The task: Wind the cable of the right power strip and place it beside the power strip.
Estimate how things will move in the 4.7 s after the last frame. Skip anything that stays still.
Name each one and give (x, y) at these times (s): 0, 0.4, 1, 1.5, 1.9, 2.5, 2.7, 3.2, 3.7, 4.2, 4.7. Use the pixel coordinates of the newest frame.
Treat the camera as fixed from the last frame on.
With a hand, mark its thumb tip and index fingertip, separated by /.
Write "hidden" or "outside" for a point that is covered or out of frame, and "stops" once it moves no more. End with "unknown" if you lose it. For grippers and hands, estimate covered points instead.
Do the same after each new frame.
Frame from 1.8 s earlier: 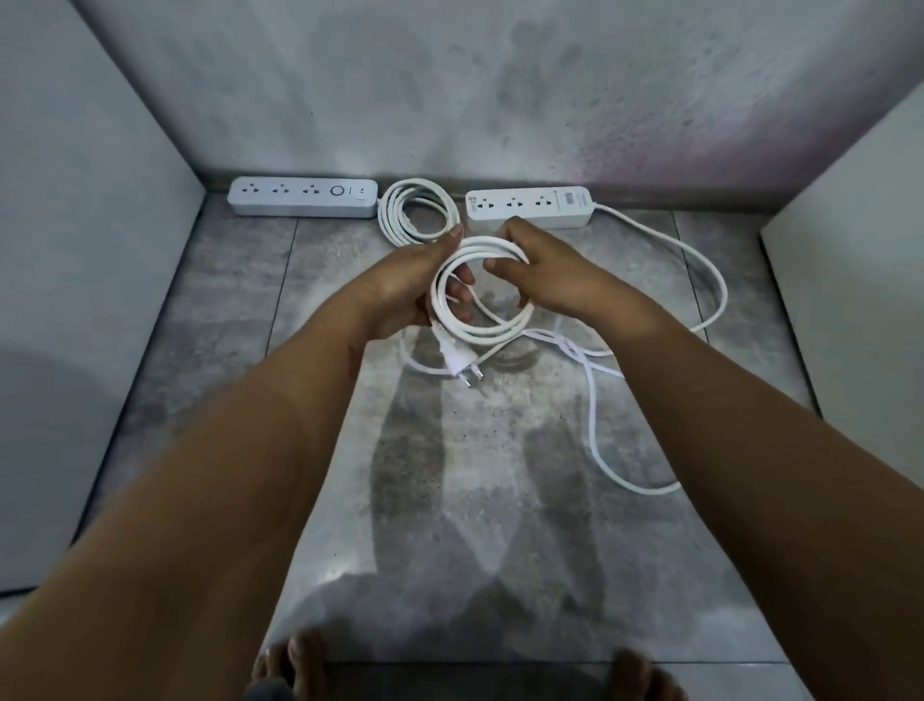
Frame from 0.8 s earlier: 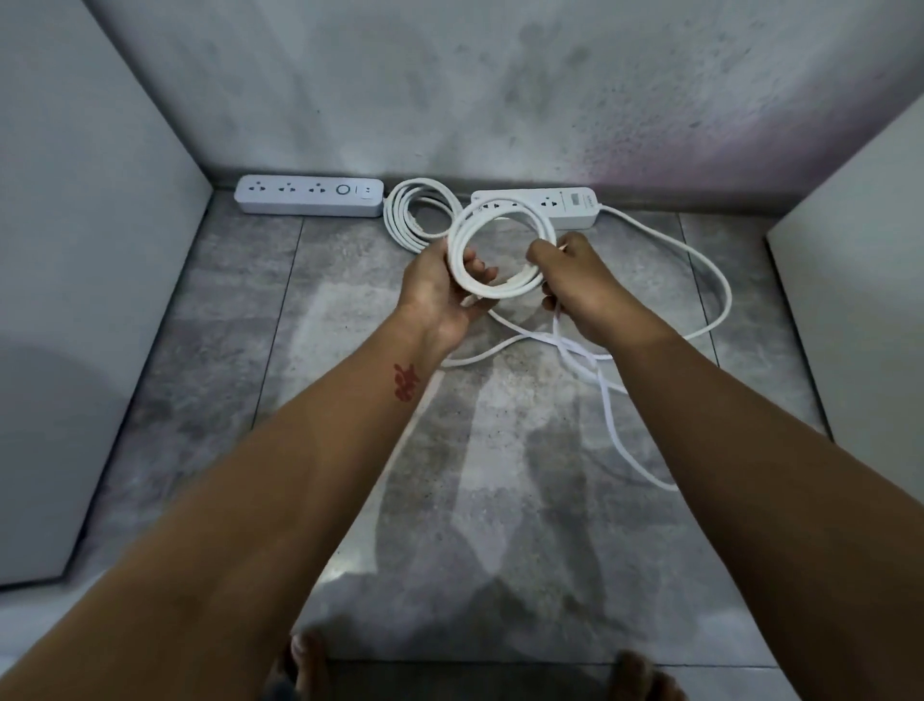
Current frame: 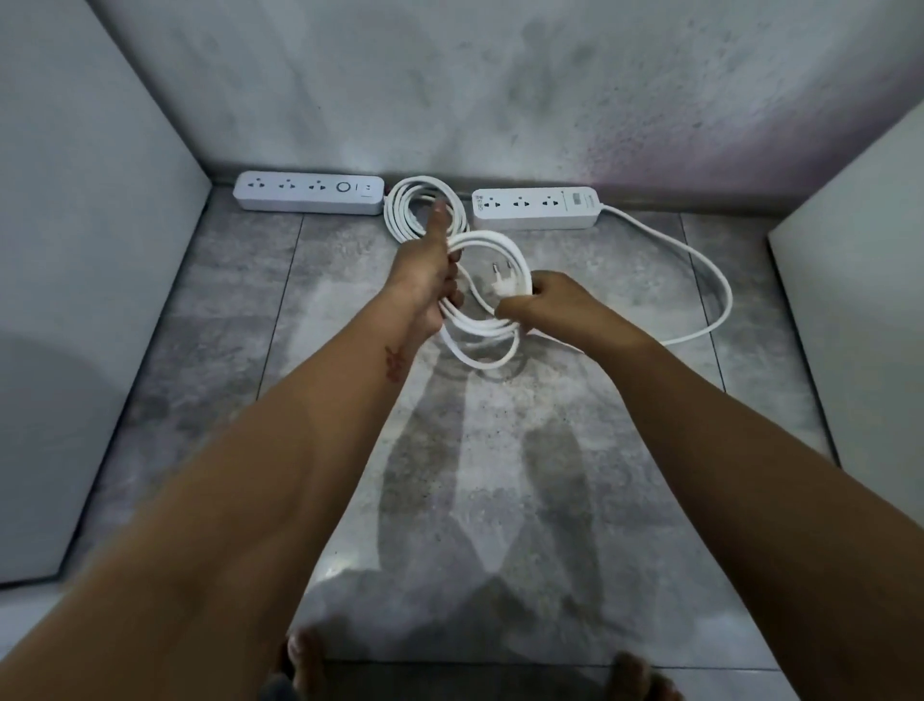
white power cable with plug: (485, 286) (495, 264) (499, 308) (487, 307) (497, 303) (468, 301) (434, 268) (416, 284) (442, 301) (455, 269) (477, 269)
left hand: (439, 200)/(457, 251) (421, 215)/(462, 254) (472, 223)/(481, 248) (488, 207)/(473, 279) (482, 224)/(491, 283) (479, 227)/(465, 260) (410, 180)/(408, 220) (390, 203)/(390, 243) (445, 219)/(435, 260) (396, 206)/(422, 245) (418, 244)/(453, 273)
right hand: (491, 309)/(495, 301) (512, 278)/(506, 265) (517, 289)/(521, 274) (493, 293)/(523, 279) (516, 293)/(523, 290) (497, 294)/(528, 301) (564, 363)/(557, 336) (547, 339)/(551, 332) (501, 233)/(500, 265) (465, 280)/(502, 261) (506, 268)/(509, 257)

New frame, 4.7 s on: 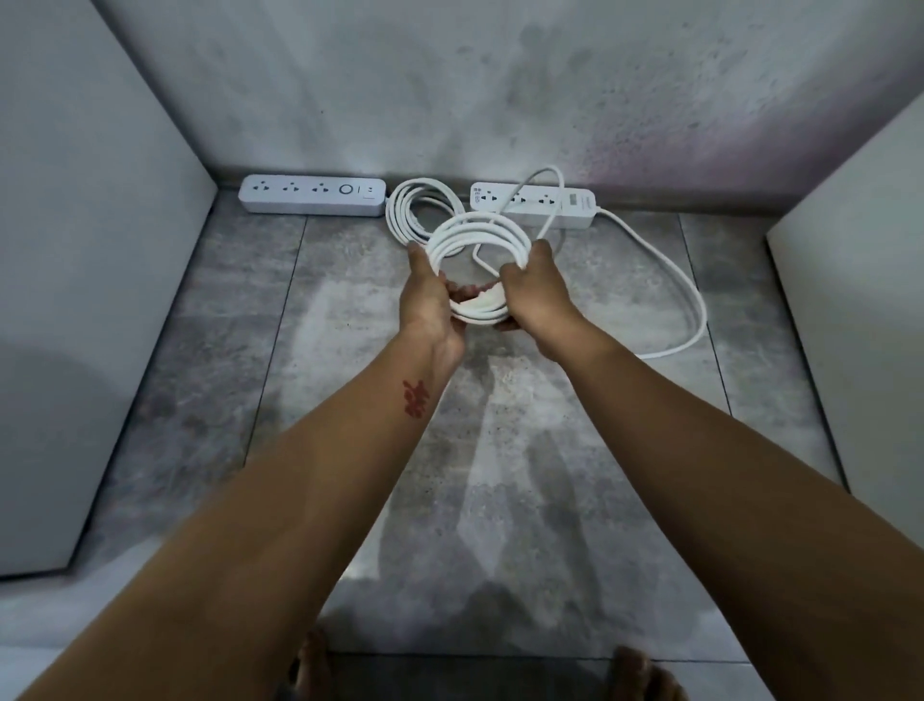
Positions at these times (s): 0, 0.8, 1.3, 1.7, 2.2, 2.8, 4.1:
white power cable with plug: (478, 267) (487, 292) (495, 294) (479, 331) (480, 337) (487, 287) (474, 274)
left hand: (420, 243)/(454, 271) (441, 224)/(460, 264) (436, 250)/(468, 280) (505, 224)/(498, 265) (504, 253)/(485, 318) (420, 217)/(451, 268) (402, 223)/(450, 260)
right hand: (507, 266)/(510, 256) (486, 291)/(521, 258) (497, 286)/(511, 264) (481, 313)/(492, 288) (478, 319)/(509, 288) (508, 287)/(503, 302) (499, 274)/(508, 277)

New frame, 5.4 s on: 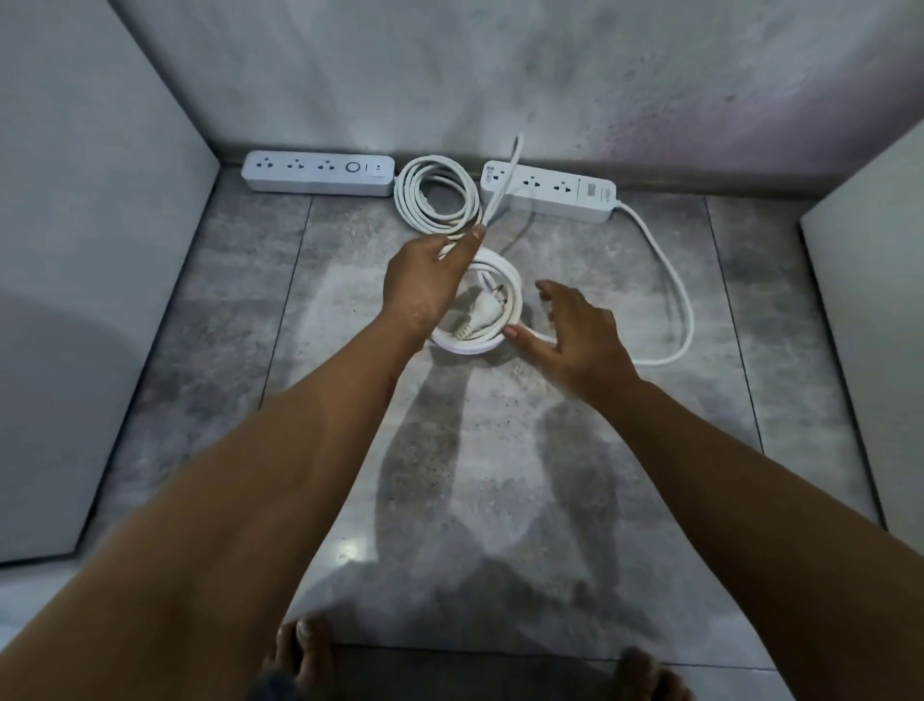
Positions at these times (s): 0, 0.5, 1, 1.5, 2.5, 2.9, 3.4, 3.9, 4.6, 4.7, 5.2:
white power cable with plug: (478, 299) (436, 279) (326, 251) (367, 283) (352, 302) (395, 306) (427, 268) (446, 274) (445, 281) (443, 289) (455, 323)
left hand: (479, 223)/(469, 267) (408, 199)/(409, 248) (253, 185)/(281, 233) (316, 214)/(326, 258) (287, 238)/(309, 285) (371, 224)/(362, 270) (353, 240)/(407, 271) (377, 245)/(425, 281) (414, 337)/(406, 343) (419, 328)/(424, 334) (457, 272)/(464, 302)
right hand: (508, 330)/(536, 287) (584, 336)/(577, 331) (645, 332)/(649, 317) (527, 303)/(520, 260) (461, 347)/(453, 320) (448, 266)/(454, 257) (429, 261)/(451, 249) (455, 278)/(480, 249) (462, 268)/(485, 242) (460, 270)/(480, 239) (464, 285)/(484, 259)

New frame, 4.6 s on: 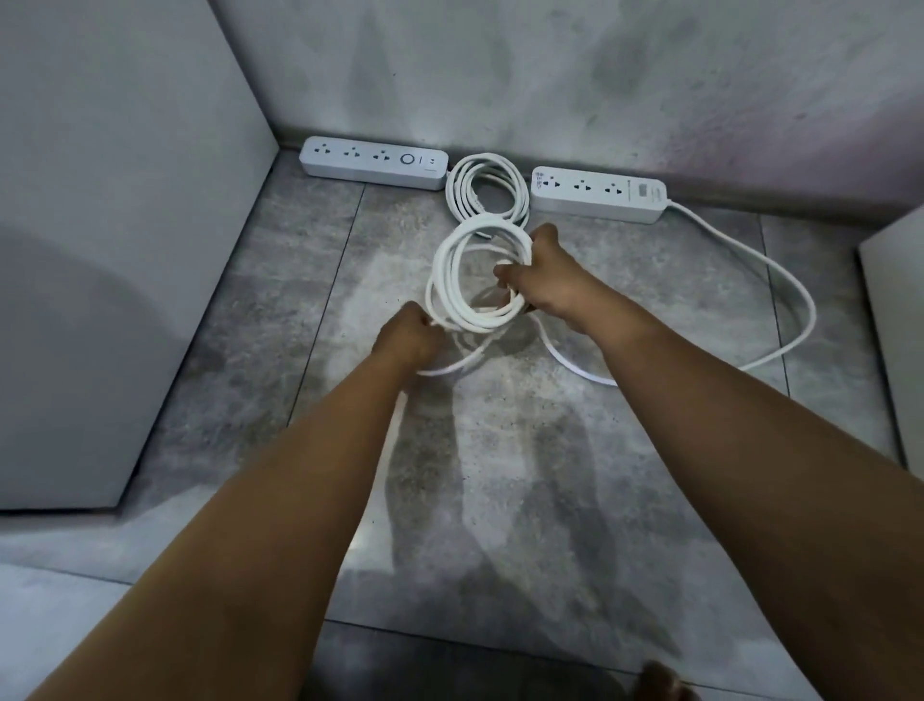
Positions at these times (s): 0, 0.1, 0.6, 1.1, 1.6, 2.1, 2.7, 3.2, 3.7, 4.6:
white power cable with plug: (479, 276) (477, 284) (487, 318) (492, 302) (495, 303) (486, 295) (491, 278) (507, 276) (500, 314) (518, 272)
left hand: (443, 329)/(435, 335) (450, 321)/(454, 327) (497, 267)/(499, 297) (492, 245)/(484, 262) (501, 248)/(510, 291) (477, 236)/(482, 274) (469, 225)/(483, 255) (491, 232)/(507, 267) (533, 250)/(494, 293) (507, 254)/(511, 290)
right hand: (499, 264)/(523, 241) (496, 267)/(518, 238) (498, 282)/(520, 257) (503, 275)/(519, 243) (511, 268)/(505, 220) (506, 225)/(495, 261) (469, 262)/(480, 225) (529, 251)/(522, 225) (497, 272)/(510, 249) (546, 269)/(541, 268)

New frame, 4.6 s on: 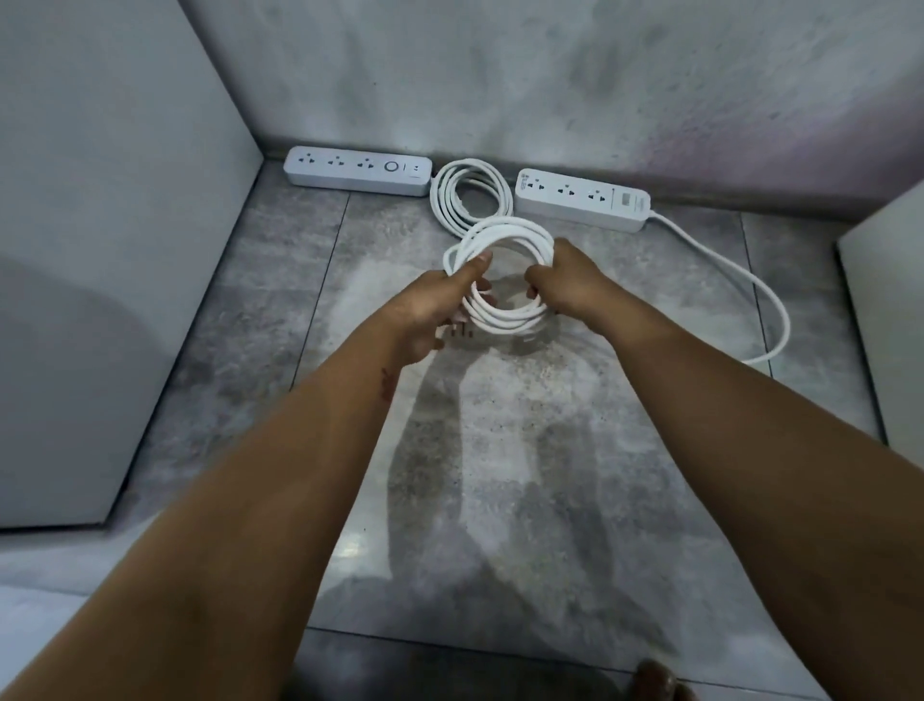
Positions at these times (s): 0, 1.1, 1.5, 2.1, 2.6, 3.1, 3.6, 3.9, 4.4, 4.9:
white power cable with plug: (502, 276) (498, 259) (501, 270) (521, 271) (524, 309) (568, 284) (603, 263) (594, 293) (604, 266) (622, 259)
left hand: (491, 259)/(496, 295) (476, 219)/(488, 243) (483, 229)/(486, 259) (488, 240)/(493, 256) (541, 220)/(532, 244) (571, 204)/(553, 260) (578, 200)/(599, 239) (647, 213)/(603, 245) (606, 183)/(584, 234) (574, 207)/(583, 250)
right hand: (531, 272)/(527, 272) (511, 272)/(521, 295) (513, 248)/(526, 279) (532, 263)/(560, 234) (544, 275)/(534, 246) (586, 276)/(608, 250) (623, 245)/(618, 235) (611, 261)/(601, 240) (623, 247)/(638, 260) (630, 243)/(629, 258)

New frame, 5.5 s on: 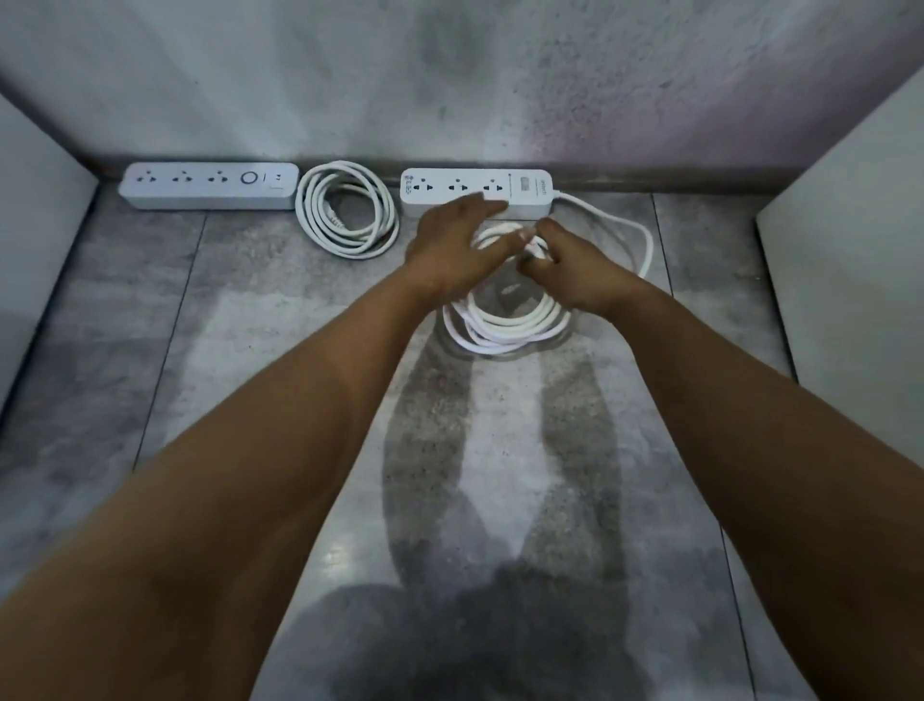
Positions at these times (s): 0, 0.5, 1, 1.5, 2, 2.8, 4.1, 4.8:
white power cable with plug: (504, 292) (512, 294) (502, 271) (502, 267) (545, 234) (543, 251) (514, 264) (558, 237)
left hand: (530, 236)/(502, 206) (545, 246)/(524, 252) (497, 204)/(493, 227) (480, 203)/(492, 228) (505, 189)/(528, 218) (525, 187)/(525, 207) (505, 234)/(502, 224) (465, 228)/(468, 195)
right hand: (518, 259)/(522, 250) (524, 277)/(545, 255) (537, 244)/(580, 250) (590, 258)/(584, 258) (579, 215)/(542, 255) (558, 257)/(549, 252) (527, 259)/(541, 258) (589, 220)/(601, 228)

